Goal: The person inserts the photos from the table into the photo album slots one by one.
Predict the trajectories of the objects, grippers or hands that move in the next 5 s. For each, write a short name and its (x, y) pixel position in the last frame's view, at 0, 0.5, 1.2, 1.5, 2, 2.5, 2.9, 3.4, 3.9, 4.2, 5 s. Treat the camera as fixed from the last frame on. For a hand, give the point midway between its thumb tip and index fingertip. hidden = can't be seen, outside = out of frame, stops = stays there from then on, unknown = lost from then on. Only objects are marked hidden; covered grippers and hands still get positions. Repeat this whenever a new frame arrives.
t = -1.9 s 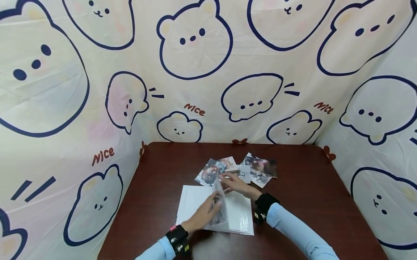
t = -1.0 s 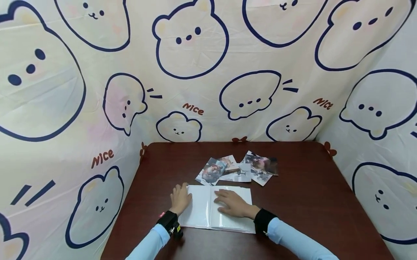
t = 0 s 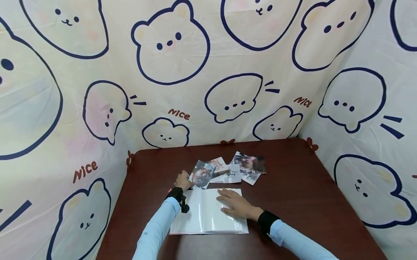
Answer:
blue-gray photo with reddish subject: (201, 174) (195, 166) (210, 175) (213, 172) (211, 171) (212, 171) (212, 169) (213, 169) (217, 172) (217, 173) (215, 176)
left hand: (198, 181) (194, 172) (210, 184) (210, 187) (226, 199) (227, 200) (227, 200) (227, 200) (227, 199) (227, 196) (219, 190)
right hand: (226, 205) (224, 198) (226, 181) (229, 178) (227, 174) (227, 174) (227, 175) (228, 177) (233, 180) stops

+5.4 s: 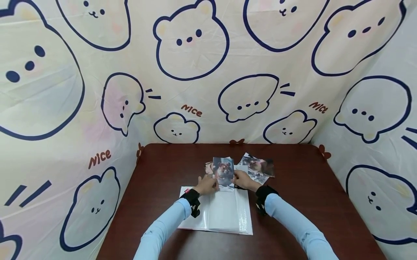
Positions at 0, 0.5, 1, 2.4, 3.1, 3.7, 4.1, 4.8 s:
blue-gray photo with reddish subject: (223, 174) (224, 173) (225, 176) (225, 182) (225, 187) (224, 190) (224, 199) (224, 203)
right hand: (238, 180) (237, 177) (237, 178) (238, 173) (236, 178) (235, 179) (236, 187) (237, 189)

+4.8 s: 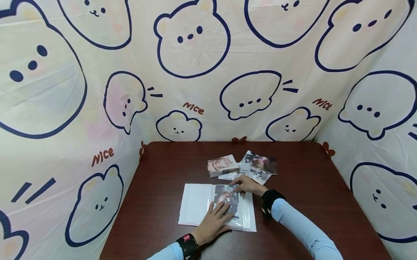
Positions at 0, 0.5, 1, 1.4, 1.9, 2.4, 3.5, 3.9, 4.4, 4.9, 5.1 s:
pinkish cat photo: (222, 165) (222, 165) (222, 165) (222, 165) (222, 165) (222, 165) (218, 167) (222, 164) (217, 189) (215, 184) (216, 183)
left hand: (240, 221) (218, 187) (196, 188) (195, 196) (223, 200) (240, 213) (238, 211) (225, 196) (212, 187) (213, 185) (215, 183)
right hand: (239, 187) (228, 178) (214, 204) (216, 210) (233, 181) (245, 172) (242, 167) (246, 161) (237, 173) (234, 180) (236, 186)

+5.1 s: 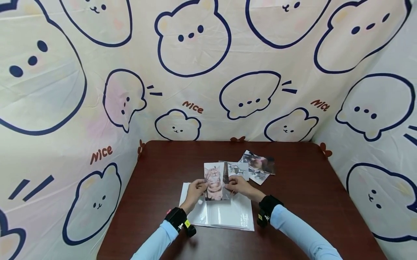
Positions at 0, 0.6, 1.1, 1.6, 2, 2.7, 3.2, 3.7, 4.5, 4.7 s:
pinkish cat photo: (216, 181) (223, 165) (222, 164) (224, 167) (228, 169) (229, 170) (228, 171) (228, 173) (225, 176) (225, 178)
left hand: (213, 182) (234, 197) (235, 198) (235, 198) (235, 198) (235, 197) (235, 198) (234, 197) (237, 217) (238, 220)
right hand: (234, 185) (237, 170) (236, 169) (238, 174) (243, 177) (243, 176) (243, 178) (242, 179) (238, 163) (238, 167)

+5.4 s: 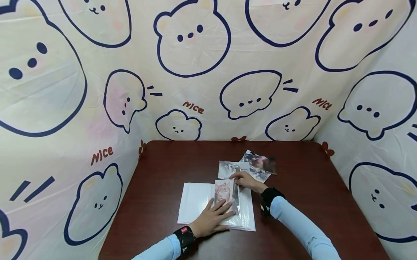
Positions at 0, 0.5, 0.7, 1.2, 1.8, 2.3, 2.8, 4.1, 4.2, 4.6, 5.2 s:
pale gray photo: (234, 169) (234, 169) (234, 169) (234, 169) (234, 169) (234, 169) (233, 173) (233, 188) (236, 194) (230, 193) (219, 175)
left hand: (238, 221) (239, 221) (238, 217) (208, 177) (195, 188) (224, 199) (232, 207) (216, 179) (218, 180) (222, 186) (217, 179)
right hand: (239, 179) (239, 184) (237, 178) (219, 185) (214, 206) (243, 176) (254, 176) (247, 173) (244, 176) (241, 176) (238, 180)

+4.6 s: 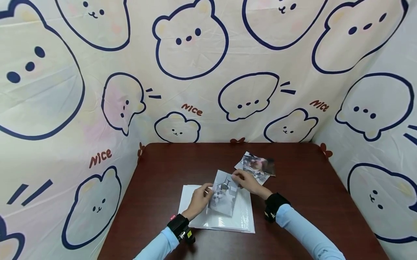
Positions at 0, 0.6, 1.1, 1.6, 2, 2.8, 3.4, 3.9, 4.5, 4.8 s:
pale gray photo: (224, 193) (221, 175) (226, 165) (222, 168) (220, 168) (225, 170) (226, 171) stops
left hand: (220, 188) (215, 181) (234, 199) stops

